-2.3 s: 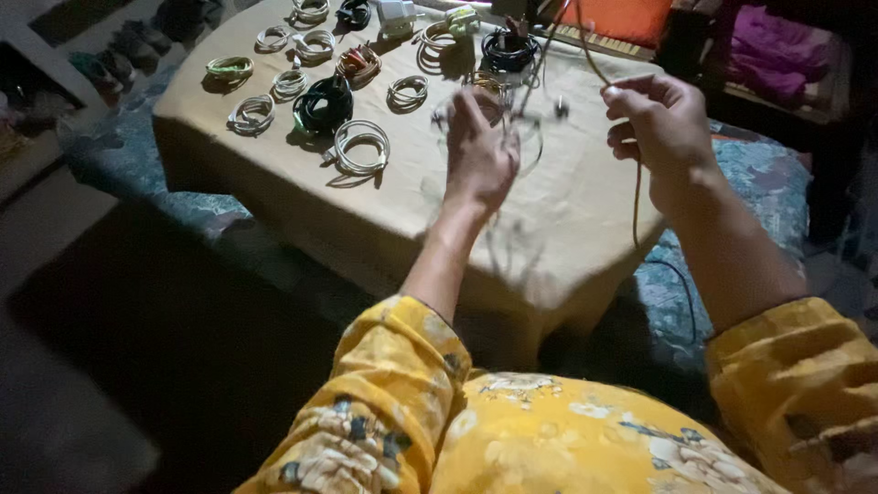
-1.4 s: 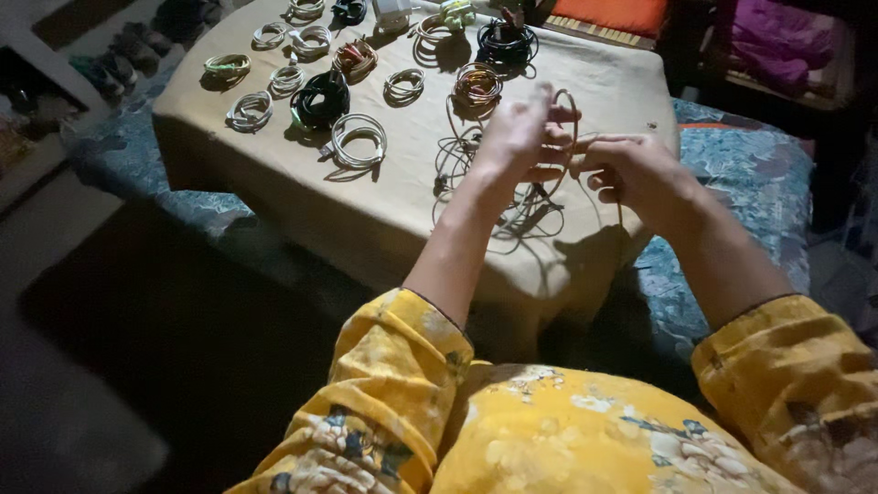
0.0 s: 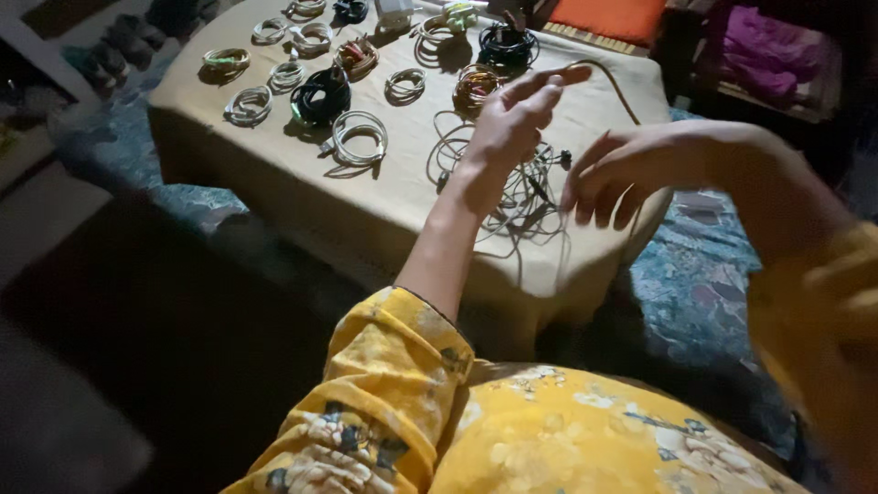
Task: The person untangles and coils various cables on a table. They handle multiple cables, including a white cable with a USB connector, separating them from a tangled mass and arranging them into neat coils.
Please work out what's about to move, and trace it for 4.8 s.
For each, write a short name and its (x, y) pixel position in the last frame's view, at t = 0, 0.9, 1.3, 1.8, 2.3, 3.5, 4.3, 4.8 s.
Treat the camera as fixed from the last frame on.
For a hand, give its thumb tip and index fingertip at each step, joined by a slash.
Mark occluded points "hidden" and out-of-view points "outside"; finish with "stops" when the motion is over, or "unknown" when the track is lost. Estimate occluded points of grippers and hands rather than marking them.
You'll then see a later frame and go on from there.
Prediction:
golden-brown cable: (604, 71) (519, 218) (537, 178) (569, 157) (590, 136) (556, 136) (544, 141) (511, 133)
left hand: (561, 87)/(578, 72) (506, 203)/(510, 206) (529, 169)/(525, 180) (465, 124)/(478, 121) (591, 147)/(595, 136) (558, 133)/(574, 160) (563, 141)/(571, 165) (371, 99)/(402, 105)
right hand: (578, 187)/(578, 210) (529, 224)/(535, 229) (548, 178)/(538, 187) (628, 159)/(623, 182) (600, 130)/(605, 154) (558, 114)/(567, 122) (568, 119)/(552, 124) (640, 160)/(626, 173)

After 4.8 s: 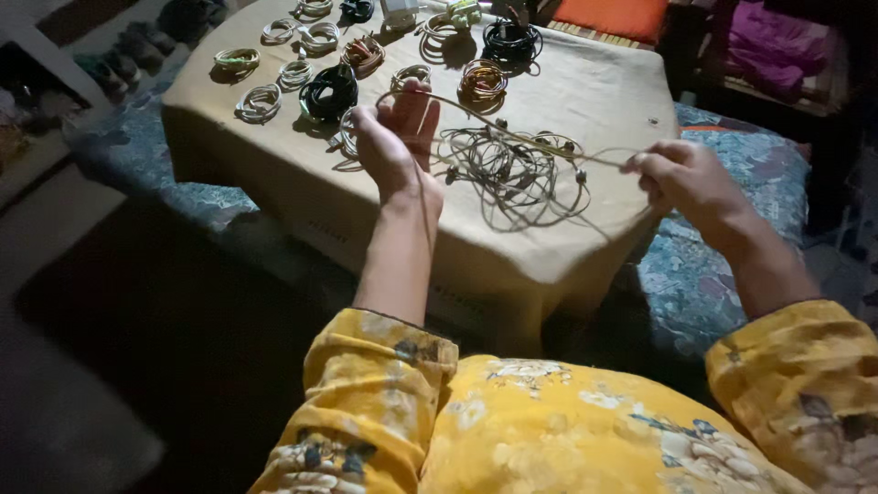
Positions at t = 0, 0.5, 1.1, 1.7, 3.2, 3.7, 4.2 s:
golden-brown cable: (508, 132) (535, 133) (517, 120) (535, 113) (506, 165) (505, 147) (505, 161)
left hand: (369, 102)/(400, 107) (575, 135)/(564, 143) (389, 68)/(398, 79) (518, 112)/(527, 117) (435, 147)/(364, 166) (487, 140)/(476, 171) (502, 143)/(492, 165)
right hand: (635, 156)/(622, 169) (565, 110)/(551, 113) (631, 152)/(617, 169) (587, 116)/(570, 133) (528, 154)/(521, 152) (520, 146)/(515, 147) (503, 154)/(501, 153)

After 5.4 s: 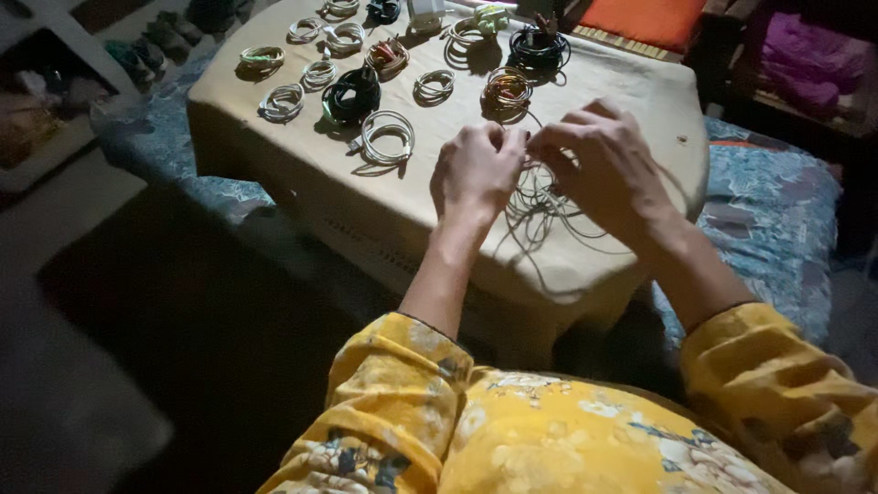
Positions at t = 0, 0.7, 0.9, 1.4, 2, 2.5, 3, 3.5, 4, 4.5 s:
golden-brown cable: (530, 151) (438, 181) (626, 129) (671, 161) (665, 165) (660, 168) (651, 153) (646, 144) (673, 156) (628, 176)
tangled grey earphones: (538, 199) (560, 193) (551, 203) (568, 187) (563, 191) (557, 196) (565, 188) (560, 207) (568, 183) (561, 200)
left hand: (512, 131)/(514, 158) (537, 127)/(530, 143) (530, 122)/(528, 139) (507, 134)/(510, 166) (509, 179)/(528, 158) (523, 189)/(540, 159) (555, 182)/(570, 176) (534, 152)/(545, 150) (526, 163)/(539, 168) (544, 146)/(541, 155)
right hand: (536, 152)/(534, 148) (595, 147)/(595, 113) (566, 143)/(549, 150) (853, 126)/(794, 115) (706, 205)/(707, 174) (559, 185)/(548, 169) (747, 47)/(711, 37) (556, 181)/(553, 176) (826, 60)/(819, 74) (564, 177)/(556, 191)

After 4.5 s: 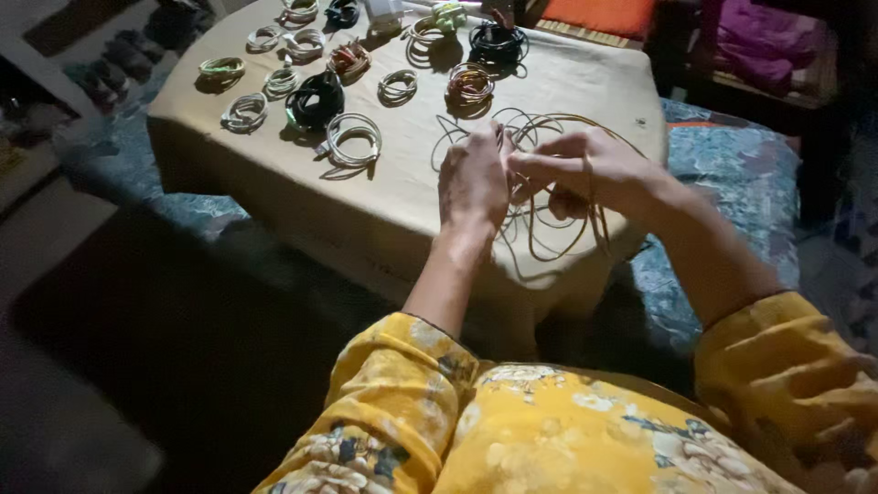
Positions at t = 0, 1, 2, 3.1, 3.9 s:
golden-brown cable: (587, 158) (633, 154) (545, 141) (548, 101) (482, 152)
tangled grey earphones: (521, 185) (524, 176) (504, 172) (502, 183) (502, 183)
left hand: (504, 133)/(503, 142) (515, 134)/(509, 115) (510, 145)/(505, 147) (439, 76)/(447, 100) (279, 88)/(309, 110)
right hand: (523, 162)/(519, 177) (647, 205)/(683, 162) (542, 135)/(551, 131) (593, 95)/(601, 93) (591, 120)/(599, 112)

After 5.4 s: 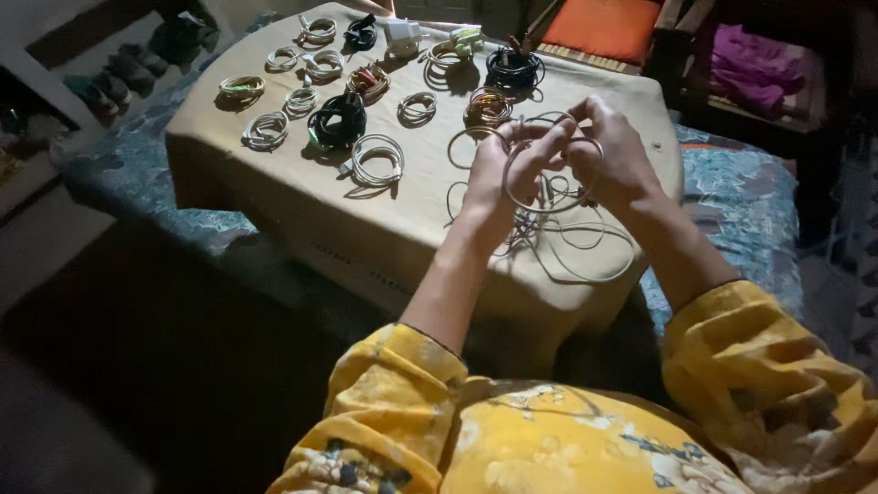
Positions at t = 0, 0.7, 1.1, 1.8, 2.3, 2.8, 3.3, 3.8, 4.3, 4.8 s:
golden-brown cable: (542, 144) (449, 146) (512, 155) (505, 158) (447, 118) (524, 154) (394, 146) (408, 155) (377, 190) (379, 175)
left hand: (561, 131)/(559, 132) (313, 136)/(317, 125) (530, 153)/(525, 139) (546, 142)/(553, 151) (394, 91)/(401, 94) (552, 134)/(535, 166) (379, 96)/(388, 106) (368, 128)/(388, 145) (324, 168)/(345, 182) (333, 155)/(362, 166)
right hand: (566, 137)/(568, 127) (621, 143)/(630, 141) (556, 137)/(554, 130) (574, 121)/(562, 128) (607, 135)/(593, 157) (557, 132)/(548, 159) (586, 167)/(624, 142) (517, 163)/(499, 143) (505, 156)/(510, 150) (643, 101)/(625, 99)

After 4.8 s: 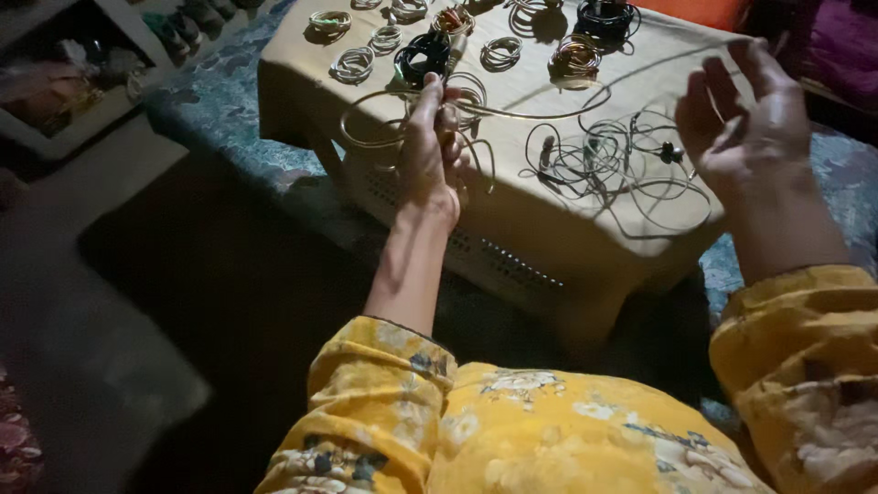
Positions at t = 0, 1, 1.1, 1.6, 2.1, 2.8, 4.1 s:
golden-brown cable: (466, 113) (476, 90) (489, 106) (563, 131) (599, 100) (510, 86) (498, 89)
left hand: (432, 83)/(457, 98) (506, 63)/(519, 44) (533, 78)/(541, 67) (529, 243)/(518, 240) (584, 106)/(585, 108) (354, 43)/(385, 54) (509, 56)/(535, 54)
right hand: (755, 51)/(732, 50) (559, 140)/(562, 168) (564, 136)/(553, 147) (650, 86)/(640, 88) (628, 86)/(618, 103) (689, 98)/(692, 121) (531, 96)/(524, 84)

